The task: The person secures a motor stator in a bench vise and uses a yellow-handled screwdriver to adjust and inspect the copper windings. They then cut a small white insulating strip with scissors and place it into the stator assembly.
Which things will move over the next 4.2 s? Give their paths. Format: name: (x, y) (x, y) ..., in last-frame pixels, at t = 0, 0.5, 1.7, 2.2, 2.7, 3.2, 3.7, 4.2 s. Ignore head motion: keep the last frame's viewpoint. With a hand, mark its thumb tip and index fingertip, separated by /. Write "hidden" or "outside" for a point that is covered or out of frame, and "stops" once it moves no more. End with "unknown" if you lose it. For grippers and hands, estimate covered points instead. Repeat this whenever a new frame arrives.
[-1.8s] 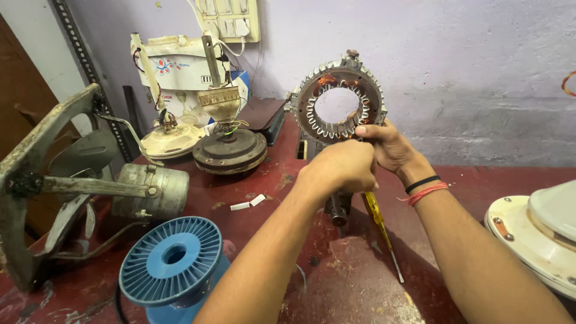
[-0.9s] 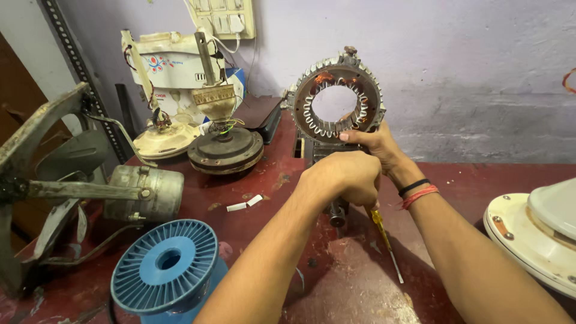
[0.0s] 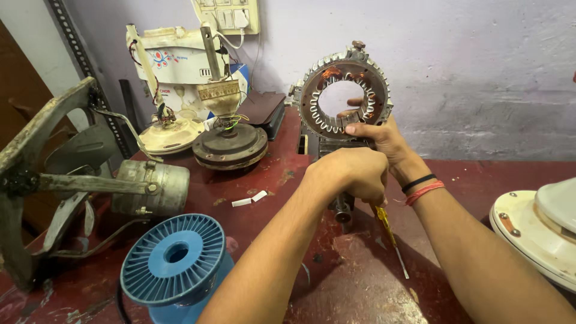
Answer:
thin copper winding wire: (364, 144) (369, 149) (361, 137) (359, 142) (352, 140) (352, 123) (339, 122) (325, 120)
left hand: (376, 205)/(369, 198) (411, 258)/(394, 251) (337, 124)/(345, 111) (350, 145)/(364, 127) (347, 142)/(354, 128) (352, 131)/(350, 133) (339, 122)/(332, 118) (333, 122)/(332, 121)
right hand: (350, 130)/(351, 103) (353, 134)/(352, 110) (376, 149)/(379, 140) (371, 177)/(355, 167) (355, 137)/(349, 135) (357, 115)/(350, 111) (345, 118)/(361, 116) (324, 121)/(338, 114)

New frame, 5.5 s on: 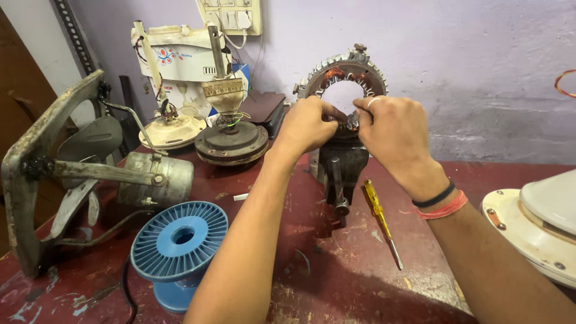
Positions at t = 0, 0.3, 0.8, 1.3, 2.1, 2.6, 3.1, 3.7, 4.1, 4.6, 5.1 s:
left hand: (330, 125)/(343, 118) (330, 126)/(341, 119) (347, 134)/(339, 118) (335, 134)/(341, 120) (340, 132)/(342, 112) (348, 116)/(349, 100) (350, 117)/(351, 97) (350, 104)/(344, 97) (394, 129)/(354, 132) (362, 117)/(347, 139) (354, 125)/(340, 141)
right hand: (359, 109)/(355, 102) (362, 115)/(348, 102) (362, 111)/(361, 103) (357, 115)/(358, 110) (364, 121)/(370, 124) (372, 113)/(374, 119) (383, 121)/(374, 83) (359, 125)/(358, 96) (361, 124)/(356, 98) (386, 103)/(356, 99) (379, 106)/(357, 103)

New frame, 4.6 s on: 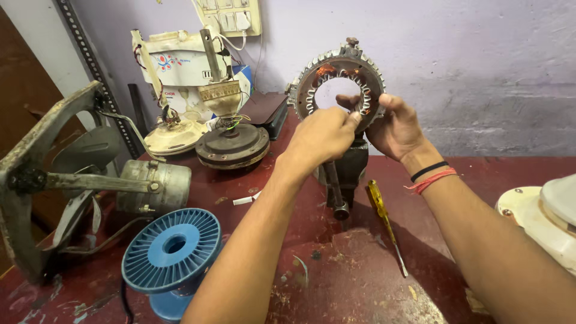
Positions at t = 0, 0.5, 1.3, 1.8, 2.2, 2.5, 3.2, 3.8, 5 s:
thin copper winding wire: (358, 115) (351, 122) (324, 84) (344, 128) (343, 124) (345, 120) (357, 110) (358, 113) (367, 96)
left hand: (358, 115)/(344, 138) (350, 124)/(337, 140) (316, 71)/(308, 97) (304, 130)/(300, 144) (315, 126)/(314, 131) (333, 126)/(330, 124) (345, 129)/(343, 116) (349, 139)/(349, 118) (316, 76)/(344, 89)
right hand: (383, 99)/(353, 96) (376, 103)/(354, 101) (367, 106)/(348, 93) (390, 120)/(399, 115) (361, 120)/(374, 106) (359, 112)/(363, 110) (364, 106)/(369, 100) (363, 117)/(365, 104) (369, 104)/(371, 92)

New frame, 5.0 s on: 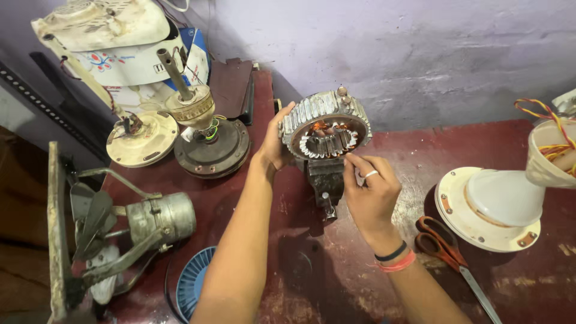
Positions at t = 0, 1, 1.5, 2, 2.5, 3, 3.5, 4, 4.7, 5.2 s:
thin copper winding wire: (346, 156) (327, 157) (328, 159) (332, 159) (342, 170) (341, 160) (336, 156) (341, 152) (329, 157) (345, 162)
left hand: (291, 103)/(319, 112) (292, 111)/(311, 111) (290, 113)/(309, 112) (290, 107)/(316, 114) (259, 138)/(270, 140) (334, 172)/(327, 162) (334, 171)/(322, 144) (333, 166)/(325, 140) (321, 165)/(319, 163) (357, 255)/(355, 249)
right hand: (347, 161)/(349, 154) (326, 161)/(328, 155) (329, 164)/(331, 159) (331, 162)/(338, 158) (346, 175)/(349, 169) (387, 154)/(383, 153) (340, 164)/(353, 124) (355, 159)/(351, 129) (339, 96)/(338, 103) (353, 161)/(354, 161)

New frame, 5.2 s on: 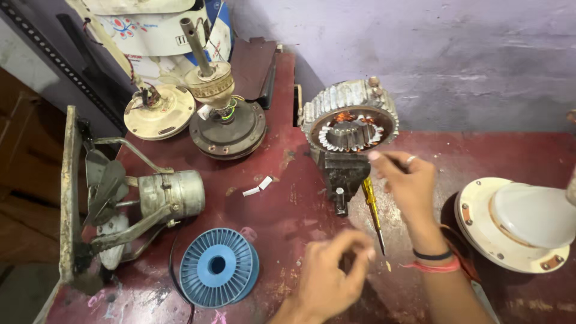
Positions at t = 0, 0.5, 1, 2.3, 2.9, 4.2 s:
thin copper winding wire: (367, 156) (360, 151) (363, 151) (355, 147) stops
left hand: (373, 254)/(371, 247) (327, 230)/(323, 227) (352, 188)/(344, 138) (365, 181)/(355, 159) (360, 173)/(352, 148) (356, 166)/(342, 149)
right hand: (376, 156)/(376, 155) (364, 153)/(366, 154) (367, 152)/(368, 153) (359, 107)/(352, 111) (410, 99)/(378, 97) (363, 109)/(353, 108)

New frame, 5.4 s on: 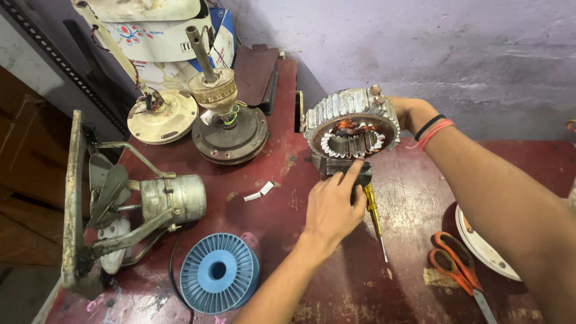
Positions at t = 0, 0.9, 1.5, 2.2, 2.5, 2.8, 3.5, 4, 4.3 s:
left hand: (357, 188)/(358, 159) (354, 190)/(353, 159) (355, 193)/(355, 157) (353, 197)/(355, 160) (355, 198)/(356, 159) (358, 207)/(358, 169) (302, 115)/(317, 118) (324, 101)/(345, 110) (321, 110)/(340, 112)
right hand: (366, 117)/(364, 121) (370, 121)/(366, 122) (368, 125)/(359, 122) (373, 123)/(370, 122) (373, 108)/(366, 111) (415, 143)/(413, 157) (361, 171)/(366, 170) stops

